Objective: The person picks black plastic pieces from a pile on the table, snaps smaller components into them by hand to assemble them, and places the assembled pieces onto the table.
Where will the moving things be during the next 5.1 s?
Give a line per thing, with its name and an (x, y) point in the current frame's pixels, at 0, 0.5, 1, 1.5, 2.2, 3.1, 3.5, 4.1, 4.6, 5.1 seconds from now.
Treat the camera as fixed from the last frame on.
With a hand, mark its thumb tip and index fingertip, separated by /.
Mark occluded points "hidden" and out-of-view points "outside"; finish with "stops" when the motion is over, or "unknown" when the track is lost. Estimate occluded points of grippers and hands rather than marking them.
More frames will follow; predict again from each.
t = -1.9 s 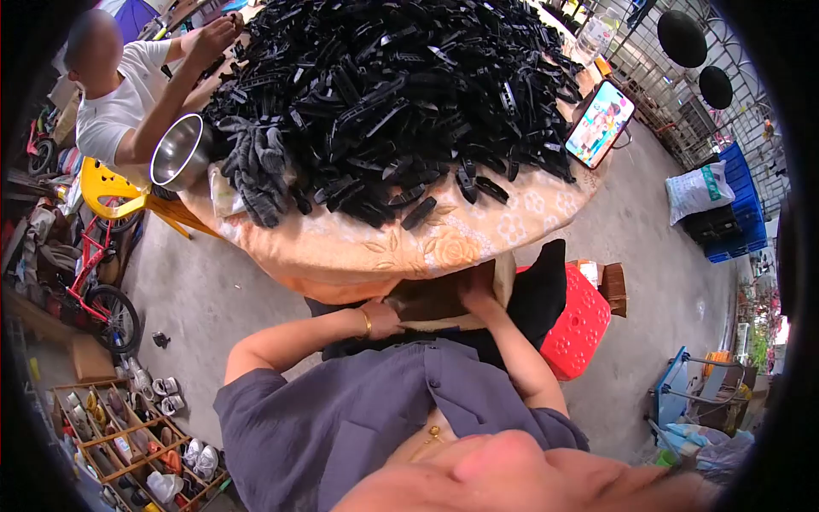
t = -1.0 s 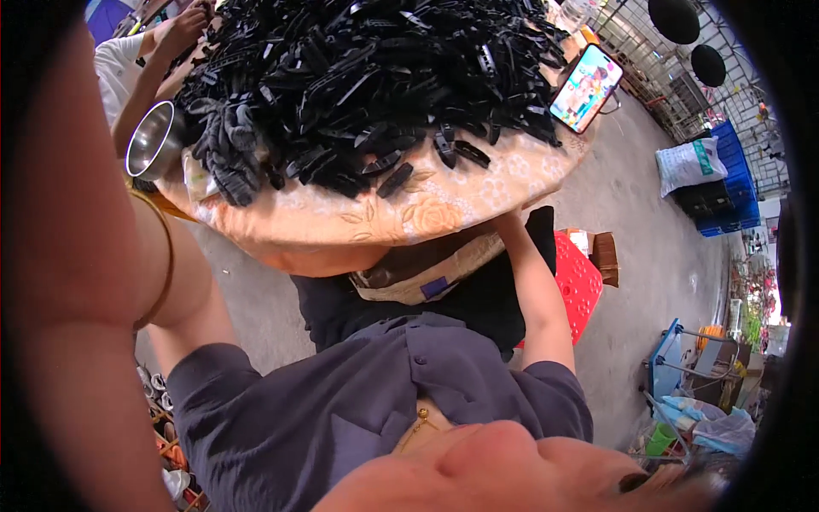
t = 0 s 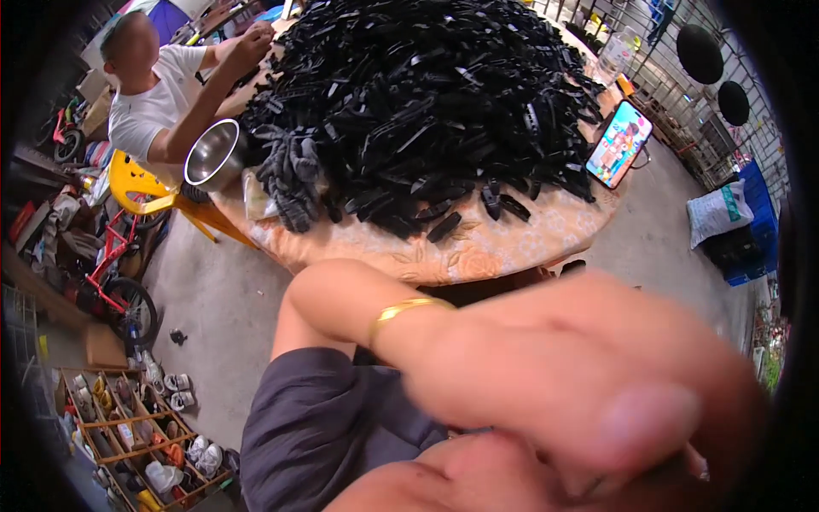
tan woven bag: (493, 287) (493, 287) (493, 287) (493, 287) (493, 287) (493, 287) (500, 272) (480, 304) (464, 307) (467, 316)
curved black plastic piece: (491, 201) (491, 201) (494, 193) (485, 130) (478, 126) hidden hidden hidden hidden hidden
black plastic clip: hidden hidden (418, 122) (437, 117) (456, 142) hidden hidden hidden hidden hidden
short black plastic insert: (444, 227) (444, 227) (444, 227) (444, 227) (444, 227) (453, 228) (467, 237) (467, 218) (463, 224) (458, 220)
left hand: (308, 248)/(273, 343) (527, 454)/(530, 454) (433, 141)/(428, 119) (432, 114)/(425, 105) (459, 150)/(461, 130) (467, 298)/(496, 287) (452, 320)/(460, 298) (467, 338)/(468, 330) (515, 344)/(509, 313) (529, 332)/(543, 316)
right hand: (518, 280)/(529, 257) (558, 272)/(554, 253) (503, 219)/(485, 201) (483, 152)/(479, 135) (470, 150)/(486, 116) (461, 236)/(446, 226) (461, 240)/(455, 224) (461, 228)/(443, 214) (462, 223)/(444, 207) (458, 218)/(440, 203)

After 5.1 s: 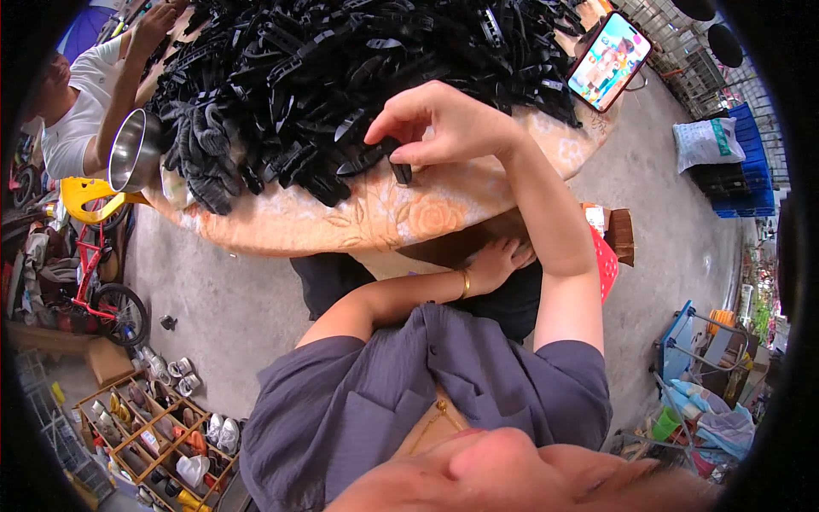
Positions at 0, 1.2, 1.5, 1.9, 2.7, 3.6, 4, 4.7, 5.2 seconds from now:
short black plastic insert: (399, 164) (417, 89) (408, 58) (406, 69) (418, 74) hidden hidden hidden hidden
black plastic clip: hidden (332, 44) (384, 38) (380, 61) (397, 76) hidden hidden hidden hidden
black plastic clip: hidden hidden hidden hidden hidden hidden (382, 65) (387, 68) (407, 76)
left hand: (510, 263)/(524, 245) (340, 48)/(329, 33) (374, 64)/(358, 32) (395, 89)/(380, 39) (400, 82)/(403, 56) (437, 170)/(469, 137) (393, 86)/(398, 63) (392, 79)/(397, 54) (395, 91)/(405, 55)
right hand: (399, 161)/(375, 146) (417, 107)/(394, 68) (411, 74)/(401, 42) (407, 81)/(406, 59) (409, 96)/(413, 61) (467, 47)/(466, 35) (424, 57)/(434, 35) (421, 81)/(410, 59) (417, 99)/(414, 60)

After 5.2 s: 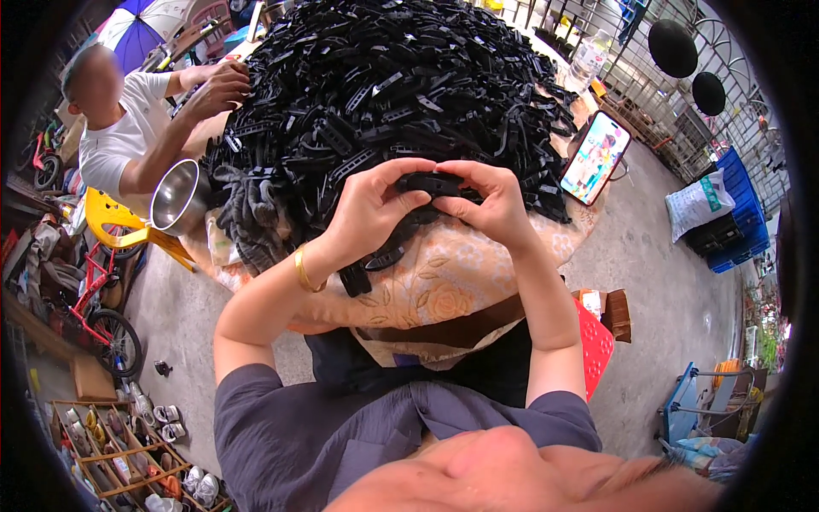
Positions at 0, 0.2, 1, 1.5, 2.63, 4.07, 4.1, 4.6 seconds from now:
black plastic clip: (433, 184) (433, 184) (450, 277) stops
black plastic clip: hidden hidden (424, 170) (425, 173) (429, 183) (438, 185) (437, 185) (427, 184)
left hand: (421, 196)/(431, 165) (423, 196)/(431, 169) (420, 190)/(428, 167) (404, 171)/(410, 155) (421, 196)/(427, 158) (410, 172)/(422, 172) (410, 172)/(425, 173) (421, 195)/(422, 167)
right hand: (437, 203)/(436, 169) (439, 197)/(436, 167) (465, 154)/(464, 135) (449, 187)/(452, 175) (437, 204)/(435, 165) stops

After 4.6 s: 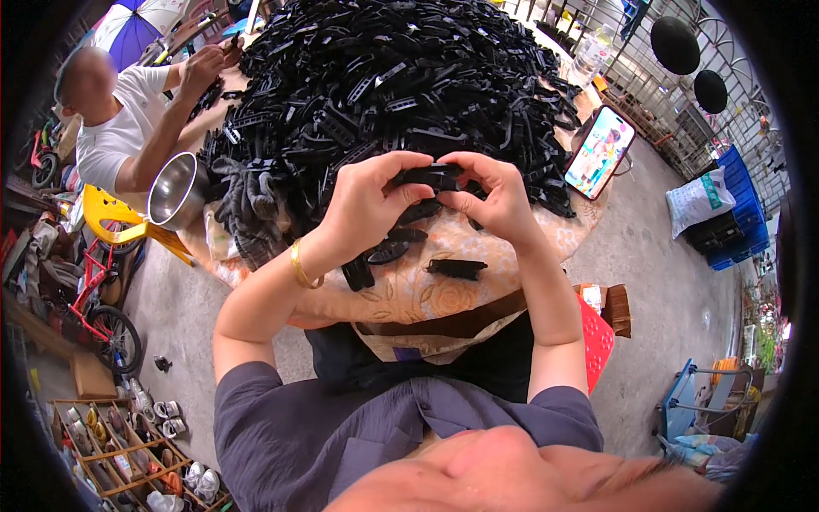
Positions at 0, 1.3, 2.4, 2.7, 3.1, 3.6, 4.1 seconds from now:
black plastic clip: (431, 177) (454, 242) stops
black plastic clip: hidden (433, 133) (424, 165) (431, 172) (461, 256) stops
left hand: (424, 187)/(426, 159) (412, 140)/(415, 128) (424, 172)/(426, 144) (424, 180)/(434, 151) (454, 268)/(471, 246) (339, 125)/(345, 107) (350, 111)/(355, 99)
right hand: (442, 196)/(441, 163) (473, 149)/(462, 127) (437, 175)/(436, 141) (436, 187)/(440, 154) (455, 187)/(469, 187) (454, 180)/(454, 172) (447, 175)/(440, 157)

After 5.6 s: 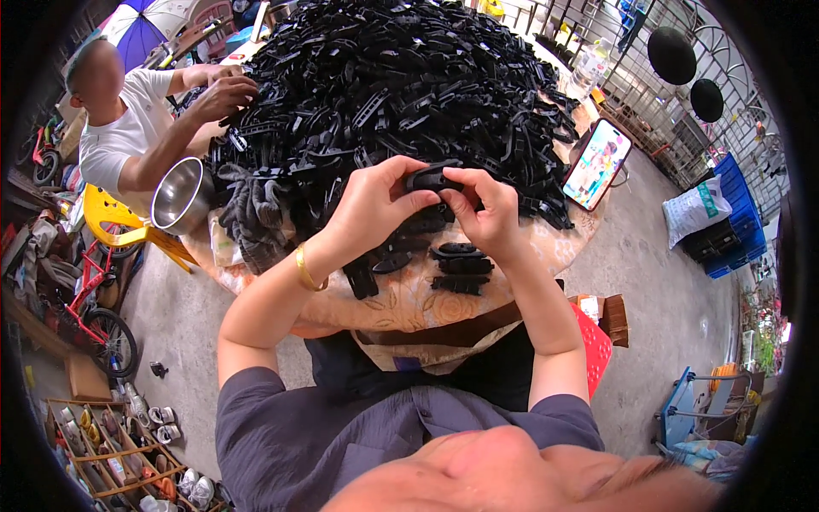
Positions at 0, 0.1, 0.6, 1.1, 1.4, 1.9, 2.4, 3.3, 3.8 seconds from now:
black plastic clip: (459, 284) (459, 284) (459, 284) (442, 288) (454, 318) (458, 320) hidden hidden hidden
black plastic clip: (457, 252) (457, 252) (457, 252) (443, 257) (467, 288) (485, 302) hidden hidden hidden
black plastic clip: (466, 266) (466, 266) (466, 266) (439, 272) (450, 303) (473, 313) hidden hidden hidden
black plastic clip: (433, 180) (433, 180) (445, 219) (439, 214) (438, 213) hidden hidden hidden hidden
left hand: (425, 195)/(423, 171) (424, 195)/(424, 169) (439, 241)/(448, 200) (443, 228)/(449, 203) (441, 223)/(441, 197) (440, 367)/(457, 345) (431, 369)/(439, 361) (435, 322)/(428, 296) (426, 351)/(448, 342)
right hand: (445, 194)/(448, 172) (444, 193)/(453, 166) (462, 234)/(472, 212) (426, 297)/(430, 255) (442, 325)/(451, 286) (451, 335)/(469, 303) (468, 374)/(465, 358) (472, 344)/(478, 341) (459, 356)/(460, 335)

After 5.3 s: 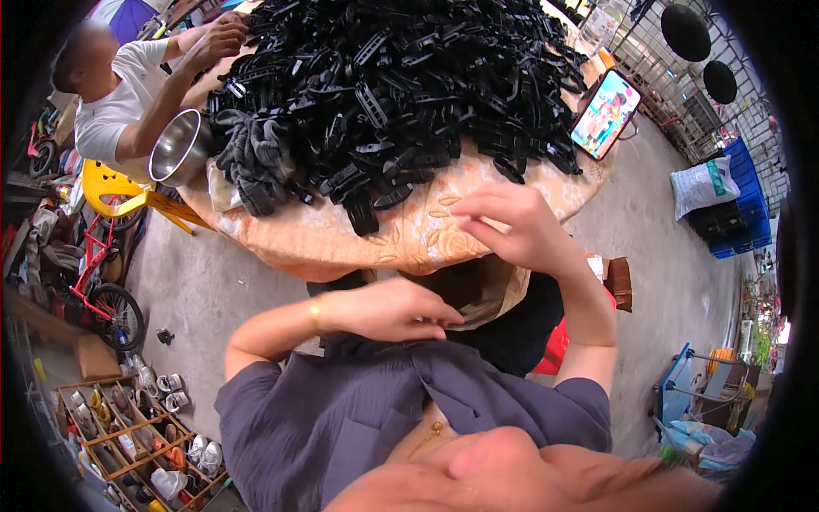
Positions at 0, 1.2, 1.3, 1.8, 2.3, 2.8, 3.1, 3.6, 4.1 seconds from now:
black plastic clip: hidden (416, 96) (420, 97) (433, 106) (462, 190) hidden hidden hidden hidden
short black plastic insert: hidden (455, 201) (455, 201) (455, 201) (455, 201) (450, 190) (460, 98) (455, 87) (450, 102)
black plastic clip: hidden hidden hidden hidden hidden hidden (401, 90) (412, 90) (425, 109)
left hand: (439, 338)/(455, 324) (405, 79)/(418, 78) (407, 84)/(421, 87) (425, 119)/(428, 98) (445, 198)/(464, 179) (463, 298)/(480, 282) (409, 97)/(409, 80) (393, 88)/(398, 78) (408, 94)/(422, 91)
right hand: (466, 236)/(457, 219) (438, 111)/(438, 86) (430, 122)/(433, 96) (440, 120)/(439, 88) (469, 143)/(449, 135) (459, 207)/(443, 198) (458, 97)/(442, 96) (459, 100)/(462, 71) (452, 114)/(447, 86)

